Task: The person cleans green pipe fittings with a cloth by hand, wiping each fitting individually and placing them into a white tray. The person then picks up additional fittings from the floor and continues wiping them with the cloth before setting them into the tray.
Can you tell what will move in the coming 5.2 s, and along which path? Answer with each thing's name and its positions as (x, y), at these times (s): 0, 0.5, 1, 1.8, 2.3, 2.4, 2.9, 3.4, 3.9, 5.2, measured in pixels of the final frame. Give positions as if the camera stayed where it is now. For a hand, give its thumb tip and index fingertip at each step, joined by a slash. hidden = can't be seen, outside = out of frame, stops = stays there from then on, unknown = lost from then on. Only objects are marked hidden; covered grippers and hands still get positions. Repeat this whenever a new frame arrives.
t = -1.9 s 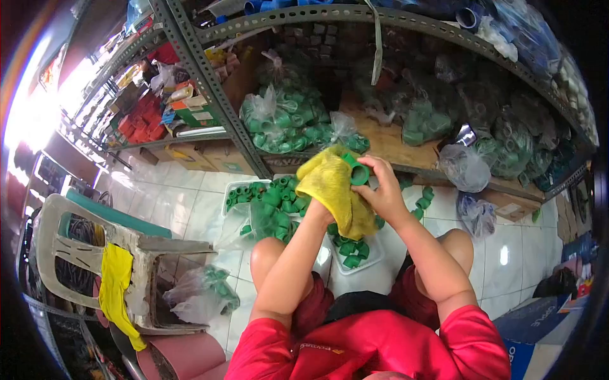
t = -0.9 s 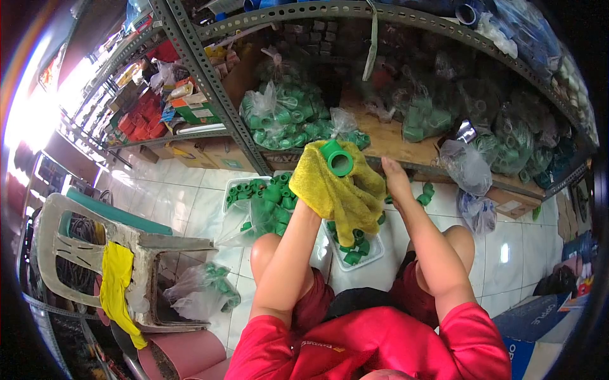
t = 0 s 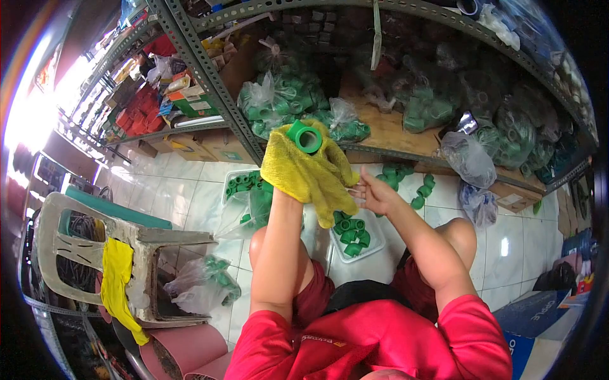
yellow cleaning cloth: (309, 173) (318, 169) (341, 184) (347, 186) (367, 168) (370, 169) (364, 201) (344, 221) (357, 197) (356, 207)
green elbow pipe fitting: (305, 137) (323, 140) (347, 152) (358, 144) (415, 108) (402, 115) (348, 163) (343, 158) (336, 161) (342, 163)
left hand: (287, 134)/(302, 129) (315, 139)/(324, 136) (334, 162)/(336, 150) (345, 167)/(348, 150) (331, 186)/(331, 175) (320, 180)/(319, 175) (326, 143)/(344, 148) (324, 141)/(333, 135) (309, 140)/(330, 135) (333, 145)/(341, 147)
right hand: (363, 166)/(351, 176) (362, 177)/(353, 164) (348, 198)/(340, 175) (374, 164)/(356, 153) (412, 137)/(406, 119) (400, 146)/(398, 131) (357, 190)/(358, 183) (348, 191)/(339, 178) (345, 195)/(332, 181) (351, 192)/(346, 174)

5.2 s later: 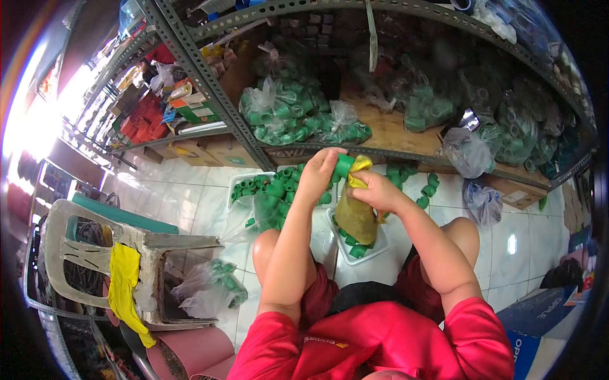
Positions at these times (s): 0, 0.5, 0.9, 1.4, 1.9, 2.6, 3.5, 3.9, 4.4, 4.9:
yellow cleaning cloth: (357, 209) (346, 212) (362, 162) (350, 221) (343, 216) (355, 193) (368, 198) (372, 183) (371, 184) (369, 202)
green elbow pipe fitting: (342, 166) (327, 153) (343, 149) (332, 171) (337, 172) (322, 152) (349, 182) (341, 175) (350, 151) (353, 174)
left hand: (331, 148)/(340, 150) (304, 149)/(332, 147) (320, 146)/(339, 134) (322, 146)/(329, 149) (323, 154)/(337, 154) (302, 145)/(325, 145) (346, 158)/(344, 165) (332, 151)/(353, 165) (346, 160)/(346, 140) (360, 184)/(351, 160)
right hand: (351, 194)/(346, 176) (348, 202)/(342, 177) (343, 187)/(343, 164) (343, 205)/(339, 185) (337, 205)/(327, 193) (353, 184)/(352, 161) (365, 161)/(356, 152) (367, 171)/(358, 157) (378, 155)/(363, 150) (364, 176)/(363, 170)

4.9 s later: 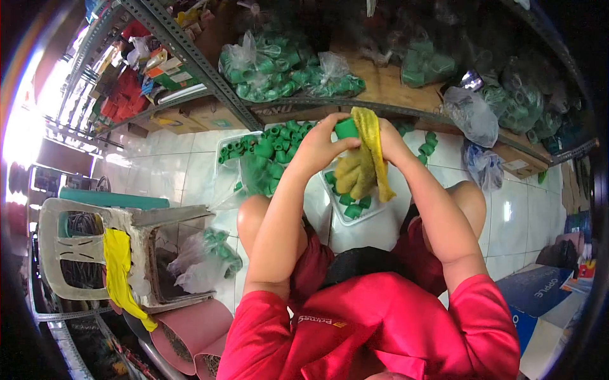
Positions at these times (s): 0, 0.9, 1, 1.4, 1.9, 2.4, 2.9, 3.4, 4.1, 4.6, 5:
yellow cleaning cloth: (364, 160) (371, 102) (342, 97) (253, 106) (272, 101) (279, 97) (283, 109) (278, 118) (320, 133) (327, 147) (345, 124)
green elbow pipe fitting: (346, 129) (349, 164) (349, 164) (349, 164) (349, 164) (349, 164) (349, 164) (349, 164) hidden hidden hidden
green elbow pipe fitting: hidden hidden hidden hidden hidden (385, 138) (384, 146) (383, 152) (339, 87) (332, 105) (336, 107)
green elbow pipe fitting: hidden hidden hidden (390, 142) (390, 142) (384, 151) (389, 169) stops
left hand: (354, 139)/(343, 112) (358, 141)/(357, 136) (321, 109)/(320, 100) (251, 105)/(257, 89) (271, 103)/(271, 85) (297, 113)/(290, 92) (312, 116)/(301, 95) (310, 112)/(296, 88) (329, 106)/(334, 99) (331, 101)/(348, 99) (341, 103)/(351, 90)
right hand: (359, 130)/(357, 123) (376, 108)/(384, 84) (368, 120)/(369, 85) (383, 112)/(379, 111) (394, 126)/(397, 123) (392, 139)/(392, 137) (390, 144)/(389, 138) (383, 148)/(383, 142) (349, 94)/(343, 74) (361, 133)/(350, 140) (419, 69)/(394, 65)

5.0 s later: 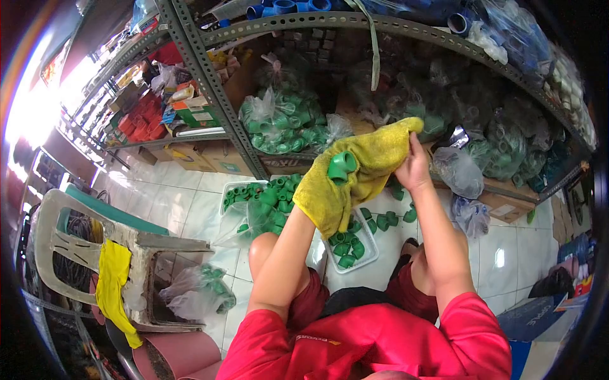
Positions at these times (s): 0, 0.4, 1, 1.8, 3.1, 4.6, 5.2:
yellow cleaning cloth: (347, 180) (341, 188) (340, 192) (340, 190) (339, 185) stops
green elbow pipe fitting: (342, 166) (344, 169) (348, 171) (354, 174) (350, 160) (347, 158) (357, 157)
left hand: (346, 163)/(354, 153) (334, 154)/(352, 151) (341, 161)/(350, 153) (354, 181)/(351, 167) (345, 164)/(348, 152) (344, 169)/(342, 163) (352, 164)/(348, 158)
right hand: (409, 135)/(389, 132) (358, 178)/(362, 155) (353, 169)/(352, 150) (360, 157)/(350, 152) (363, 168)/(355, 151) (359, 169)/(357, 155) (379, 152)/(369, 149)

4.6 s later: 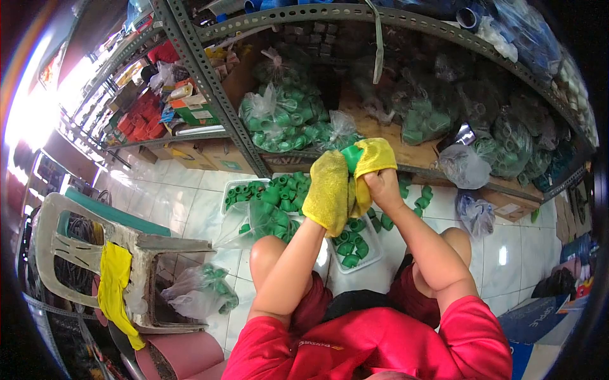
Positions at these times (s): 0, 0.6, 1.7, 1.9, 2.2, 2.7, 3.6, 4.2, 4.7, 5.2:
yellow cleaning cloth: (340, 187) (343, 185) (355, 195) (354, 199) (351, 197) (325, 178) (326, 198) (325, 183) (317, 177) (326, 193)
green elbow pipe fitting: (351, 158) (362, 157) (374, 165) (358, 176) (367, 167) (361, 159) (351, 165) (354, 159) (348, 173) (347, 164)
left hand: (349, 169)/(346, 163) (357, 164)/(352, 158) (372, 182)/(372, 172) (369, 186)/(374, 172) (370, 180)/(375, 166) (346, 173)/(346, 160) (342, 182)/(343, 171) (341, 178)/(340, 171) (335, 173)/(337, 158) (333, 166)/(338, 159)
right hand: (364, 170)/(362, 155) (385, 151)/(375, 148) (392, 150)/(378, 149) (373, 159)/(373, 148) (388, 139)/(378, 139) (363, 169)/(361, 154) (360, 180)/(346, 161) (351, 174)/(354, 152) (355, 165)/(348, 158) (350, 174)/(350, 156)

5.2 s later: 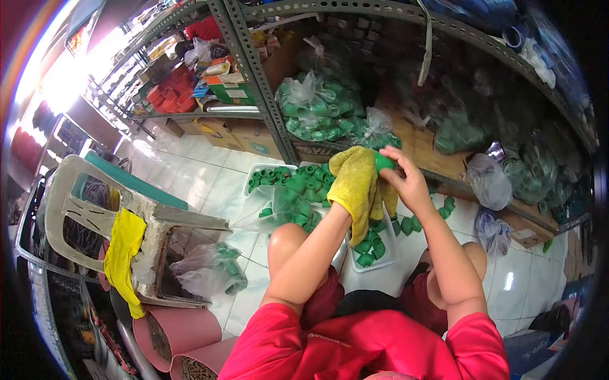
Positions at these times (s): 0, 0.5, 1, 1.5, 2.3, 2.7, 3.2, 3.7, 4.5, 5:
yellow cleaning cloth: (358, 188) (356, 189) (354, 171) (357, 177) (361, 192) (359, 176) (354, 187) (359, 185) (361, 195) (352, 175)
green elbow pipe fitting: (383, 162) (386, 163) (384, 168) (387, 157) (390, 164) (393, 167) (383, 170) (382, 166) (375, 175) (385, 165)
left hand: (369, 162)/(375, 156) (373, 159)/(381, 156) (372, 166)/(376, 160) (383, 177)/(386, 168) (379, 175)/(382, 165) (380, 182)/(383, 172) (370, 172)/(374, 166) (381, 172)/(383, 164) (361, 160)/(371, 155) (372, 173)/(374, 163)
right hand: (386, 172)/(387, 154) (383, 177)/(389, 153) (390, 169)/(384, 161) (395, 159)/(387, 161) (388, 171)/(392, 152) (406, 156)/(391, 173) (384, 176)/(384, 159) (386, 177)/(387, 155) (378, 189)/(376, 168) (383, 180)/(386, 158)

